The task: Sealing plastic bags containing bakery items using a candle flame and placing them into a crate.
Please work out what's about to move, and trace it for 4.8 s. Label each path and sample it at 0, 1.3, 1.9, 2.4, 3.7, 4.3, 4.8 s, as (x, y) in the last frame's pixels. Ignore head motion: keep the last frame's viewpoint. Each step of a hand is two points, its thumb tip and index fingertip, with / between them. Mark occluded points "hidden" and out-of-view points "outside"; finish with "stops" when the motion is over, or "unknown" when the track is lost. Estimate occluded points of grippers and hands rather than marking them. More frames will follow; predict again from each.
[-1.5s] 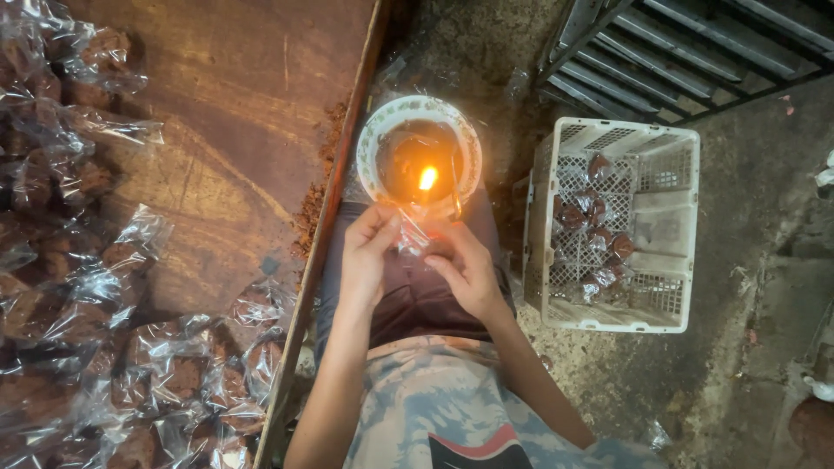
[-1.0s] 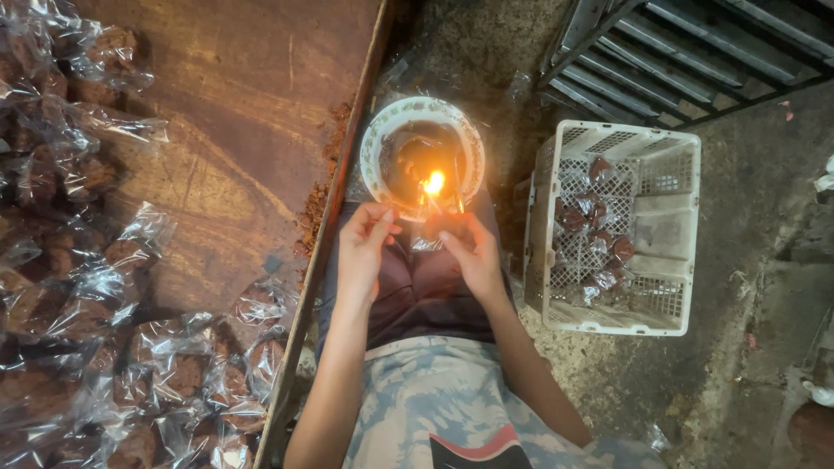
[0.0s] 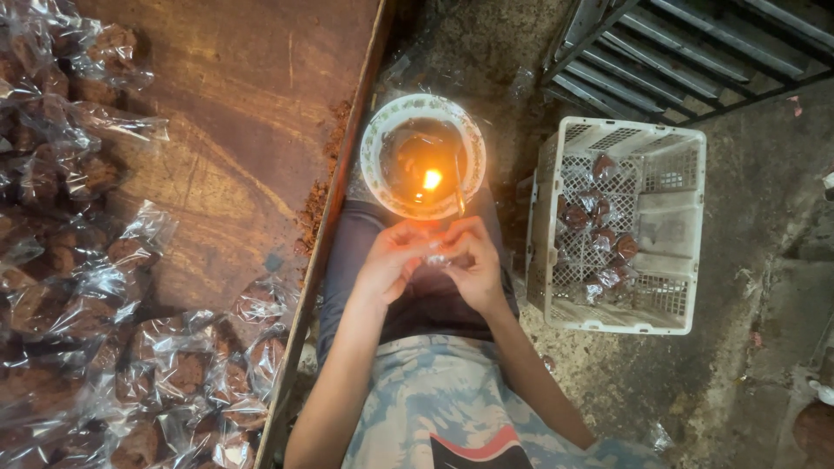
brown pastry in clear bag: (130, 249) hidden (229, 219) (428, 244) (451, 235) (432, 245) (433, 254)
left hand: (442, 241)/(429, 239) (126, 232)/(57, 233) (251, 214)/(214, 192) (435, 244)/(423, 222) (374, 216)/(376, 208) (430, 227)/(422, 213) (434, 241)/(419, 239)
right hand: (426, 260)/(443, 256) (577, 221)/(591, 212) (501, 222)/(501, 215) (435, 229)/(440, 227) (439, 238)/(447, 227) (433, 247)/(437, 230) (424, 271)/(433, 259)

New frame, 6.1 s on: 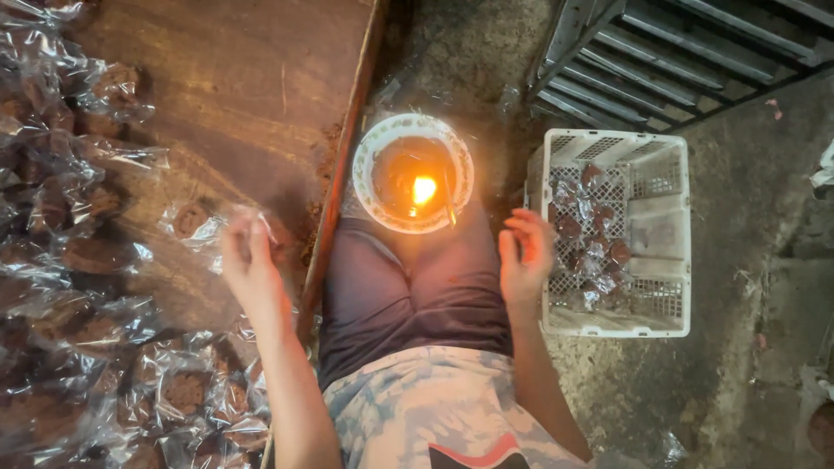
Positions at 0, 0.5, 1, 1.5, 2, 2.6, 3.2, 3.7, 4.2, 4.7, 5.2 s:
brown pastry in clear bag: (261, 234) (420, 244) (423, 250) (418, 246) (438, 244) (428, 248) (422, 268) (583, 199) stops
brown pastry in clear bag: (190, 219) (190, 219) (190, 219) (190, 219) (190, 219) (190, 219) (190, 219) (193, 217) (293, 215) (407, 239) (415, 253)
left hand: (260, 227)/(256, 221) (410, 224)/(413, 218) (412, 226)/(413, 234) (396, 225)/(391, 227) (391, 229)/(394, 230) (411, 230)/(401, 217) (416, 235)/(408, 235) (248, 218)/(210, 211) (317, 227)/(295, 187) (431, 257)/(405, 245) (433, 283)/(421, 239)
right hand: (503, 231)/(508, 224) (438, 242)/(444, 213) (412, 268)/(440, 226) (410, 262)/(417, 242) (424, 249)/(440, 238) (419, 251)/(433, 238) (422, 275)/(424, 287) (600, 224)/(623, 218) (453, 245)/(459, 232) (420, 251)/(432, 224) (443, 245)/(456, 216)

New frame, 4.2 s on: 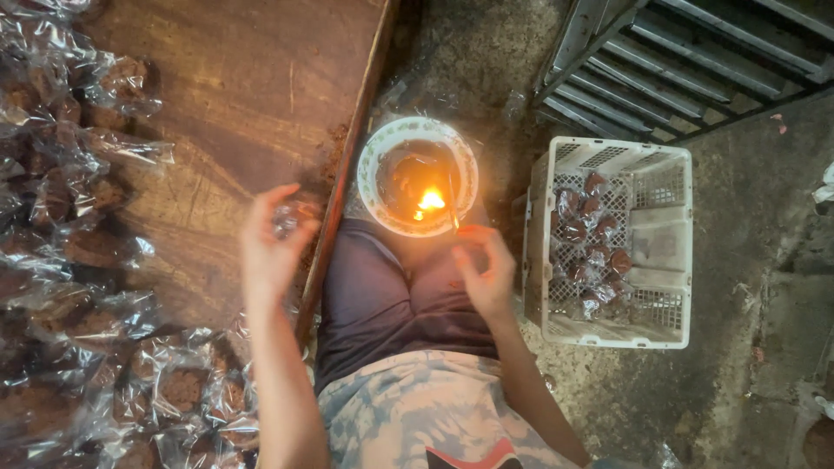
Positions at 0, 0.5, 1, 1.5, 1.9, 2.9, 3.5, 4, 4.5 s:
brown pastry in clear bag: (294, 216) (411, 244) (417, 257) (422, 253) (423, 257) (430, 244) (425, 253) (422, 246) (423, 260)
left hand: (317, 227)/(295, 187) (431, 259)/(406, 248) (433, 285)/(422, 241) (438, 259)/(419, 237) (424, 243)/(419, 242) (379, 227)/(378, 224) (415, 234)/(418, 219) (412, 230)/(413, 221) (433, 258)/(415, 258)
right hand: (453, 248)/(460, 234) (421, 253)/(433, 227) (443, 247)/(457, 219) (436, 251)/(442, 238) (422, 260)/(439, 233) (421, 236)/(424, 230) (424, 251)/(426, 246) (427, 231)/(425, 234) (425, 266)/(435, 274)

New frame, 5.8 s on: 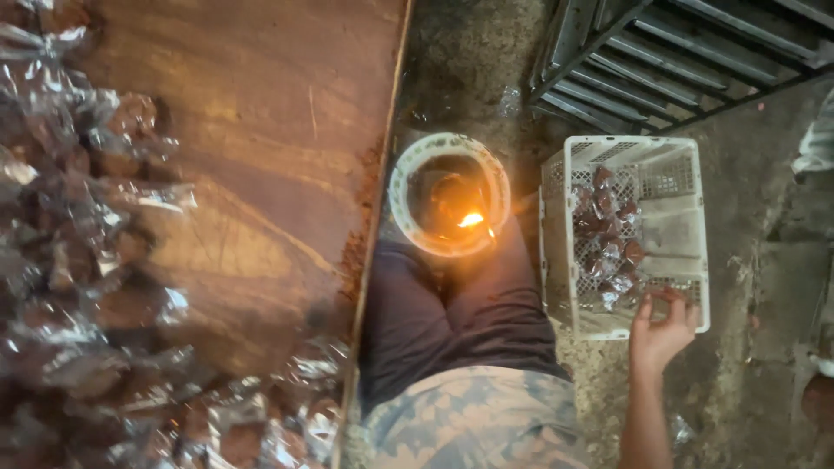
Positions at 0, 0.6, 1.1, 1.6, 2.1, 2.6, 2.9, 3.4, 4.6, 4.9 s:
heap of bagged brown pastries: (65, 228) (146, 222) (231, 215) (270, 184) (229, 216) stops
brown pastry in clear bag: hidden hidden hidden hidden (261, 135) (432, 253) (441, 274) (433, 280) (434, 271) (440, 282)
right hand: (653, 296)/(655, 291) (663, 296)/(667, 287) (630, 293)/(630, 290) (597, 278)/(602, 276) (529, 242)/(528, 236) (421, 285)/(475, 225) (429, 289)/(456, 244) (424, 286)/(430, 258) (425, 278)/(434, 267) (443, 278)/(448, 289)

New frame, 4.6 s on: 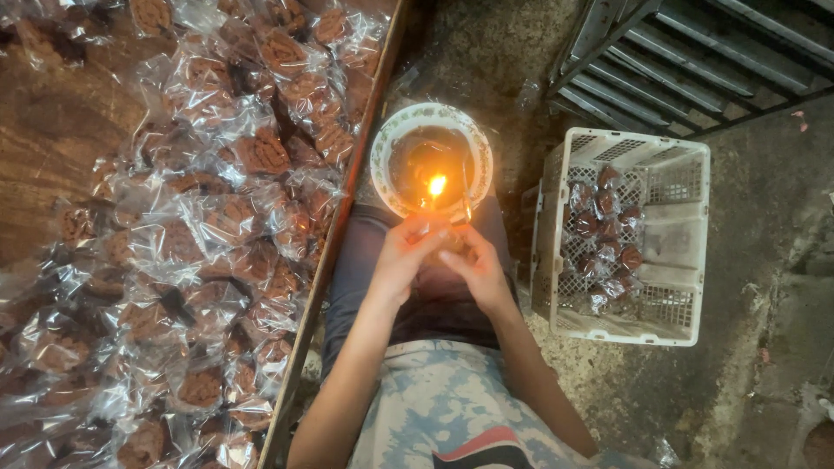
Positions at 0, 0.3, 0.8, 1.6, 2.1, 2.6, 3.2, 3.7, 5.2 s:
brown pastry in clear bag: (440, 242) (447, 253) (582, 240) (590, 218) stops
brown pastry in clear bag: (319, 199) (319, 199) (315, 208) (423, 239) (429, 231) (427, 241) stops
left hand: (446, 226)/(441, 217) (458, 248)/(447, 236) (358, 211)/(332, 202) (406, 217)/(404, 215) (449, 241)/(430, 206) (405, 207)/(408, 214) (443, 229)/(429, 225) (443, 230)/(433, 226) (420, 243)/(409, 235)
right hand: (431, 252)/(440, 241) (449, 252)/(454, 263) (548, 233)/(574, 231) (434, 250)/(448, 202) (443, 237)/(453, 210) (413, 264)/(429, 218) (430, 243)/(440, 232) (443, 237)/(450, 223) (430, 248)/(441, 228)

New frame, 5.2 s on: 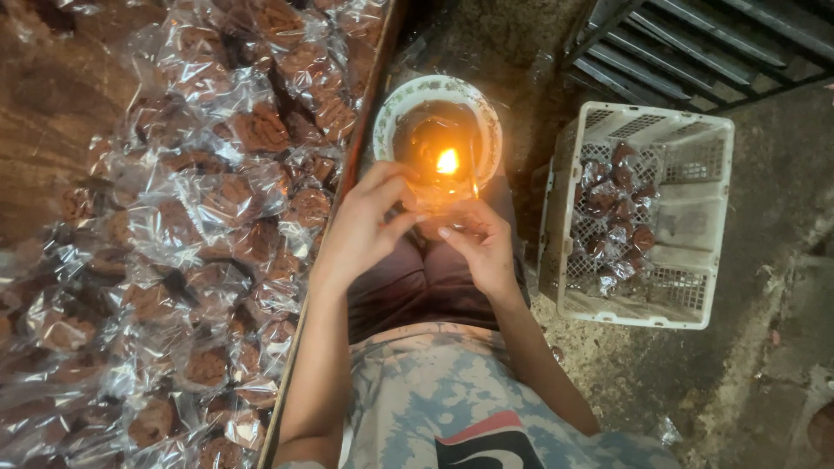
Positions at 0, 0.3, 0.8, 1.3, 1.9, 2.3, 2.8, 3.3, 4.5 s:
brown pastry in clear bag: (437, 219) (442, 214) (448, 218) (448, 216) (448, 216) (450, 217) (445, 222) (450, 213) (457, 242)
left hand: (423, 221)/(411, 212) (440, 211)/(406, 158) (444, 199)/(435, 218) (442, 196)/(435, 219) (437, 192)/(437, 208) (430, 189)/(426, 216) (440, 192)/(437, 203) (410, 179)/(407, 179) (464, 220)/(456, 214)
right hand: (434, 226)/(446, 204) (435, 223)/(450, 204) (429, 226)/(445, 209) (435, 228)/(447, 213) (458, 214)/(459, 224) (447, 229)/(486, 192) (449, 227)/(449, 211) (456, 217)/(460, 207) (461, 243)/(458, 256)

